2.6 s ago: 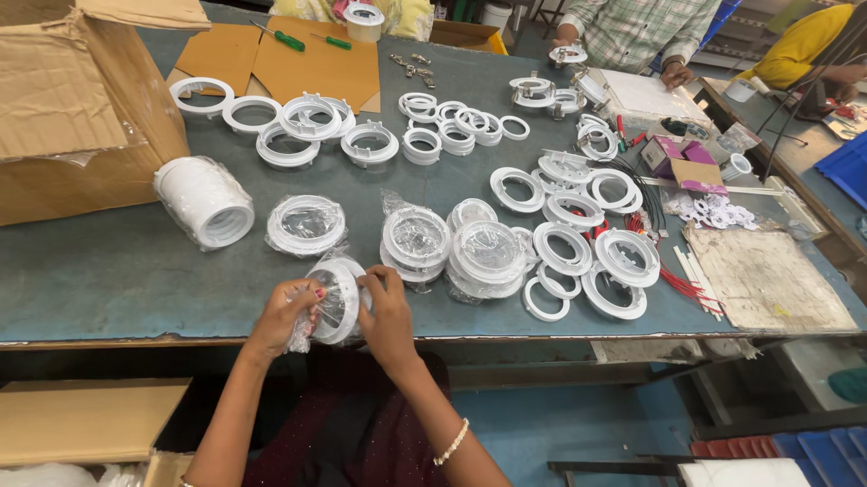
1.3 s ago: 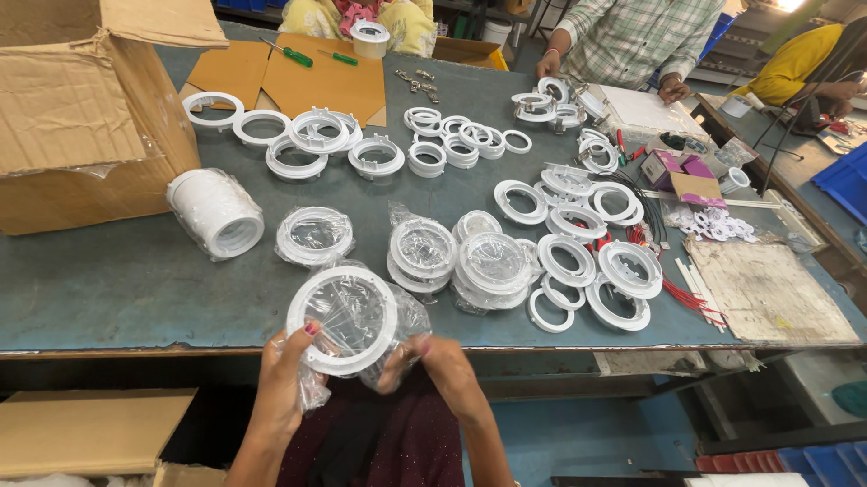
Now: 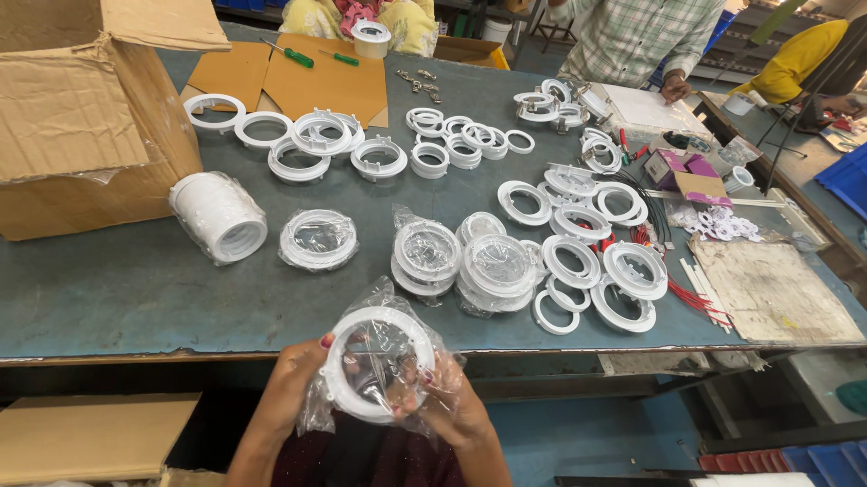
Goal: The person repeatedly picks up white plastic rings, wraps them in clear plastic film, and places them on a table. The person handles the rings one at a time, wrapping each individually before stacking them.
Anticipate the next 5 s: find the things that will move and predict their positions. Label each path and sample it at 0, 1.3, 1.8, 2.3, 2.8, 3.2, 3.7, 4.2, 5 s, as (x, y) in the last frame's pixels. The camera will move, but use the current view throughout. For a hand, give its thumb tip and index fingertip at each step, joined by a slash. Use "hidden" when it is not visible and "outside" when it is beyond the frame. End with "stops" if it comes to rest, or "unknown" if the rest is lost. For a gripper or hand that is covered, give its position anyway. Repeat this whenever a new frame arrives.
white plastic ring with mounting tabs: (378, 365) (333, 375) (375, 302) (369, 282) (366, 280) (365, 259) (372, 298) (382, 315) (456, 318)
white plastic trim ring: (378, 363) (341, 368) (385, 298) (378, 279) (375, 277) (377, 285) (380, 296) (369, 315) (344, 327)
clear plastic wrapper: (382, 365) (271, 327) (256, 323) (297, 311) (275, 299) (316, 314) (335, 344) (348, 379) (341, 360)
left hand: (325, 345)/(347, 361) (254, 332)/(268, 316) (248, 315)/(241, 300) (303, 295)/(300, 301) (264, 267)/(256, 235) (356, 310)/(407, 289) (335, 296)/(356, 289) (342, 333)/(380, 306) (302, 330)/(368, 296)
right hand: (429, 370)/(413, 354) (351, 416)/(336, 404) (375, 326)/(366, 319) (368, 308)/(361, 302) (368, 308)/(359, 299) (367, 310)/(364, 302) (369, 330)/(360, 316) (357, 362)/(358, 337) (501, 336)/(496, 329)

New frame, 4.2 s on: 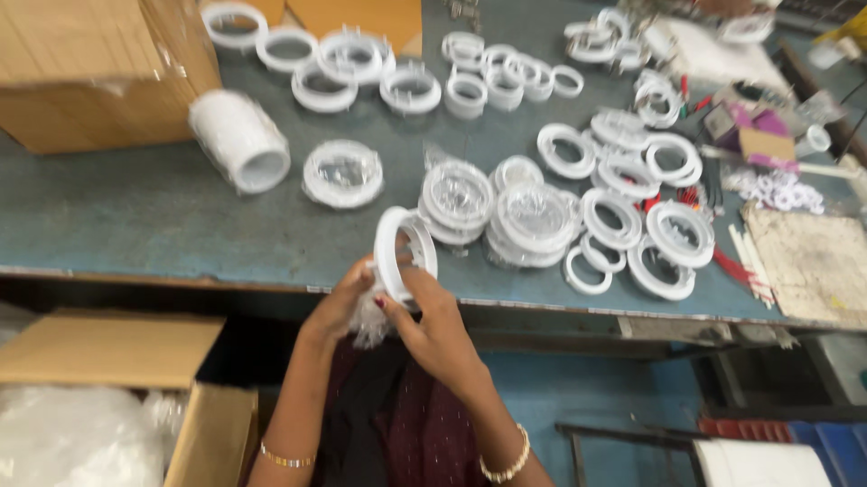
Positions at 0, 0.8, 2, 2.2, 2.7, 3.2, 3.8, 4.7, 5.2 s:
white plastic ring with mounting tabs: (409, 254) (488, 264) (482, 276) (484, 277) (481, 278) (478, 278) (482, 283) (476, 280) (430, 292)
white plastic trim ring: (396, 253) (368, 263) (365, 270) (367, 271) (366, 268) (360, 271) (363, 277) (358, 269) (324, 261)
clear plastic wrapper: (370, 315) (363, 296) (362, 304) (364, 304) (362, 304) (359, 306) (360, 309) (354, 304) (325, 303)
left hand: (367, 270)/(404, 245) (326, 262)/(394, 234) (316, 277)/(410, 234) (312, 273)/(412, 233) (315, 278)/(412, 234) (304, 278)/(408, 236) (302, 280)/(410, 241) (302, 265)/(407, 232) (287, 255)/(376, 220)
right hand: (382, 300)/(384, 275) (535, 288)/(531, 280) (529, 287)/(518, 274) (532, 287)/(519, 272) (541, 284)/(516, 268) (552, 283)/(507, 262) (550, 283)/(511, 267) (547, 286)/(508, 265) (484, 318)/(457, 302)

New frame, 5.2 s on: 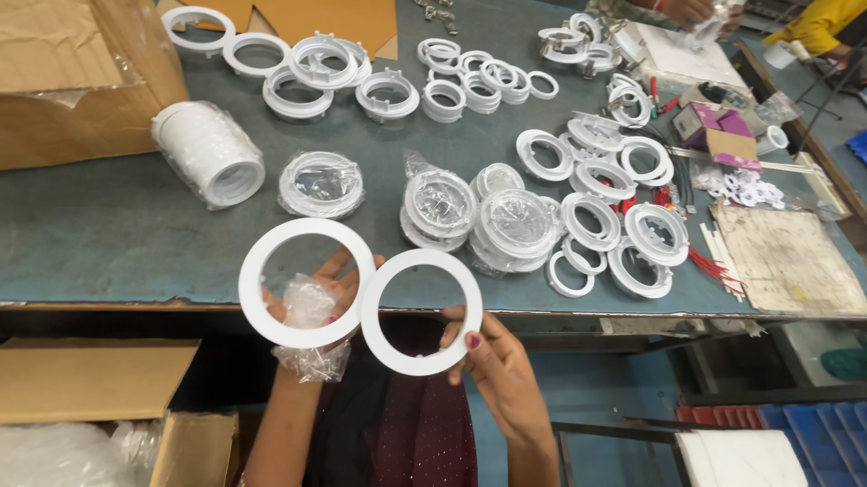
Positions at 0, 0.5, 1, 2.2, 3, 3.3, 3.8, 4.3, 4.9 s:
white plastic ring with mounting tabs: (421, 311) (452, 232) (405, 176) (243, 26) (258, 46) stops
white plastic trim ring: (308, 281) (187, 261) (198, 227) (234, 218) (480, 231) (653, 164) (618, 185) (625, 191) (625, 191)
clear plastic wrapper: (310, 325) (210, 309) (210, 276) (222, 262) (403, 296) (368, 265) (353, 278) (332, 273) (365, 315)
white plastic ring with mounting tabs: (321, 187) (321, 187) (321, 187) (321, 187) (321, 187) (321, 187) (321, 187) (326, 187) (377, 249)
white plastic trim ring: (321, 183) (321, 183) (321, 183) (321, 183) (321, 183) (321, 183) (321, 183) (326, 183) (383, 247)
clear plastic wrapper: (321, 185) (321, 185) (321, 185) (321, 185) (321, 185) (321, 185) (321, 185) (326, 187) (375, 240)
left hand: (269, 278)/(360, 236) (122, 291)/(225, 218) (164, 249)/(200, 201) (204, 231)/(236, 193) (409, 274)/(422, 236) (371, 254)/(378, 235) (353, 260)/(360, 253) (315, 242)/(323, 248) (379, 268)/(375, 263)
right hand: (476, 334)/(447, 318) (457, 287)/(458, 265) (412, 224)/(415, 200) (236, 68)/(241, 58) (496, 274)/(493, 257) (638, 198)/(643, 190) (592, 199)/(597, 180) (328, 212)/(330, 203) (395, 265)/(391, 266)

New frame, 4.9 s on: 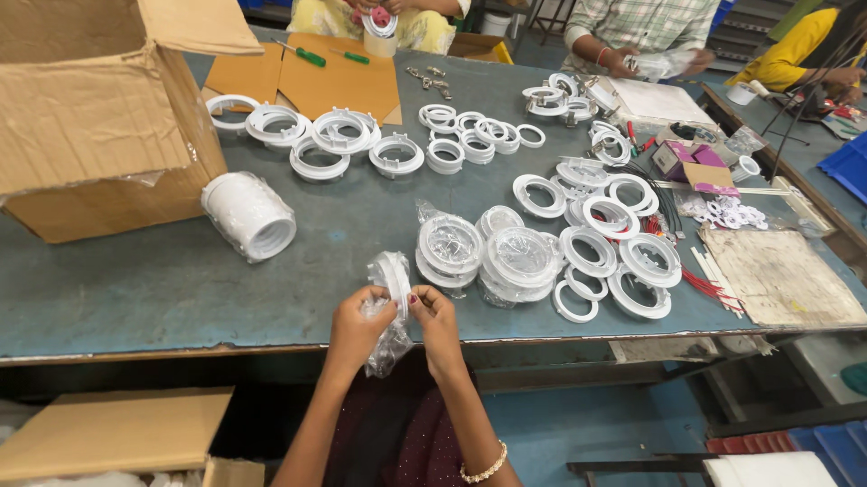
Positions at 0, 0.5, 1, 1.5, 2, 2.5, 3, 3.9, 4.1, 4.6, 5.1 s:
clear plastic wrapper: (385, 346) (385, 359) (390, 360) (403, 364) (381, 357) (369, 361) (368, 374) (402, 353) (398, 362) (383, 380) (381, 375)
white plastic ring with mounting tabs: (392, 288) (387, 296) (393, 296) (400, 294) (382, 300) (383, 303) (385, 310) (417, 311) (420, 312) (421, 328) (409, 335)
white plastic trim ring: (397, 285) (393, 293) (398, 294) (406, 291) (386, 297) (378, 302) (379, 311) (412, 311) (416, 312) (416, 329) (407, 334)
clear plastic wrapper: (389, 280) (385, 290) (392, 290) (398, 289) (381, 296) (379, 302) (379, 308) (411, 308) (411, 310) (412, 326) (402, 329)
left hand: (395, 302)/(391, 298) (404, 317)/(401, 310) (411, 323)/(407, 315) (417, 327)/(403, 309) (390, 305)/(389, 305) (382, 309)/(383, 312) (390, 335)/(382, 317) (421, 317)/(403, 302) (423, 326)/(406, 306) (404, 327)/(401, 329) (395, 317)/(399, 318)
right hand: (409, 298)/(405, 300) (411, 310)/(405, 311) (414, 311)/(410, 312) (414, 305)/(429, 290) (407, 331)/(402, 286) (402, 340)/(401, 290) (407, 314)/(409, 316) (449, 292)/(433, 293) (447, 298)/(438, 303) (447, 311)/(437, 312) (422, 346)/(427, 316)

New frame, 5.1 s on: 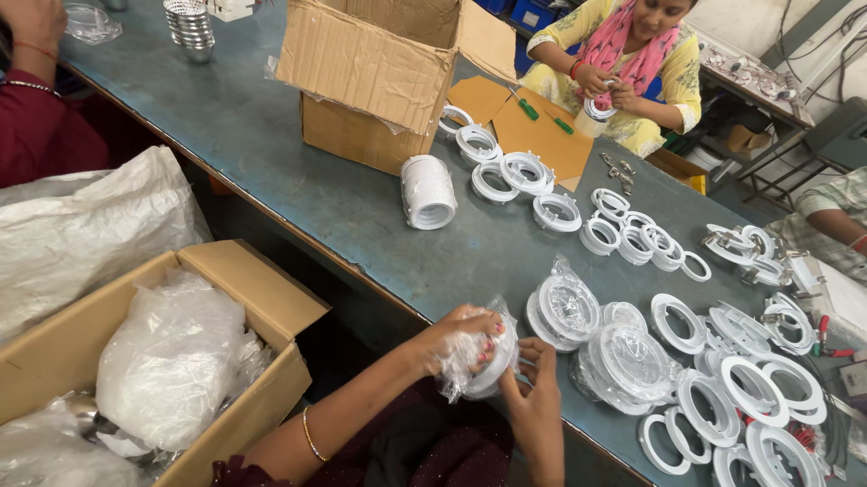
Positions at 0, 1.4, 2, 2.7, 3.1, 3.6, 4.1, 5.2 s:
clear plastic wrapper: (458, 363) (439, 400) (400, 352) (411, 324) (432, 346) (438, 366) (468, 348) (445, 338)
white plastic ring with mounting tabs: (488, 357) (513, 359) (463, 300) (498, 349) (500, 344) (492, 341) (553, 344) (570, 357)
white plastic trim ring: (486, 356) (512, 359) (461, 301) (493, 355) (480, 346) (478, 344) (476, 345) (453, 339)
clear plastic wrapper: (485, 348) (510, 355) (467, 308) (455, 292) (444, 330) (481, 345) (482, 344) (459, 343)
left hand: (498, 325)/(499, 329) (479, 358)/(487, 360) (435, 299)/(446, 297) (427, 273)/(436, 279) (449, 315)/(451, 301) (462, 324)/(485, 311) (448, 317)/(486, 305) (416, 303)/(462, 295)
right hand: (502, 366)/(520, 345) (552, 382)/(564, 365) (493, 386)/(490, 356) (526, 399)/(512, 381) (467, 400)/(487, 382) (448, 387)/(469, 368) (546, 393)/(531, 381) (599, 397)/(591, 408)

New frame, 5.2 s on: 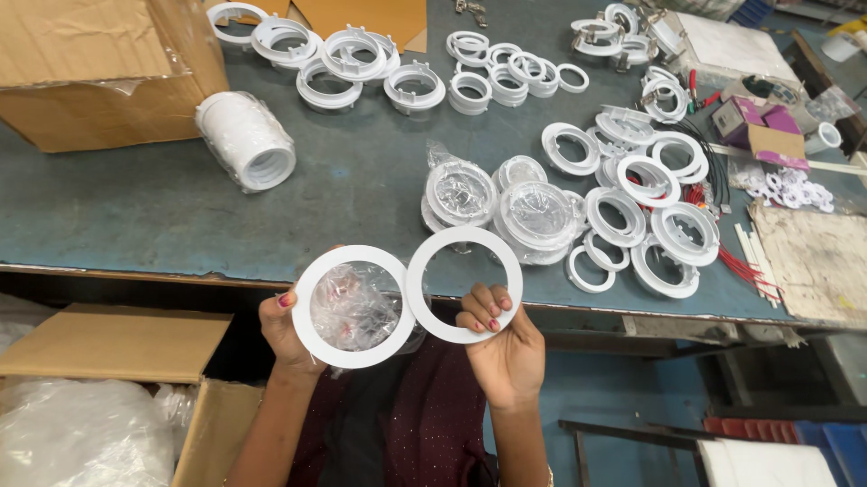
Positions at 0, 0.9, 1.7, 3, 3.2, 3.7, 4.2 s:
clear plastic wrapper: (344, 310) (336, 310) (335, 310) (275, 299) (260, 312) (318, 315) (356, 311)
white plastic ring with mounting tabs: (463, 284) (454, 285) (453, 284) (393, 236) (364, 219) (346, 210) (346, 210)
white plastic trim ring: (354, 306) (343, 309) (341, 308) (281, 299) (267, 312) (326, 313) (365, 306)
clear plastic wrapper: (362, 307) (353, 310) (350, 310) (297, 302) (284, 314) (334, 312) (367, 308)
left hand: (287, 297)/(342, 252) (278, 299)/(332, 255) (274, 298)/(331, 253) (208, 302)/(255, 261) (186, 316)/(240, 269) (258, 295)/(321, 256) (307, 278)/(357, 256)
right hand: (515, 291)/(512, 308) (506, 300)/(492, 303) (504, 301)/(492, 295) (432, 251)/(426, 236) (398, 227)/(394, 214) (426, 288)/(415, 276) (418, 313)/(416, 317)

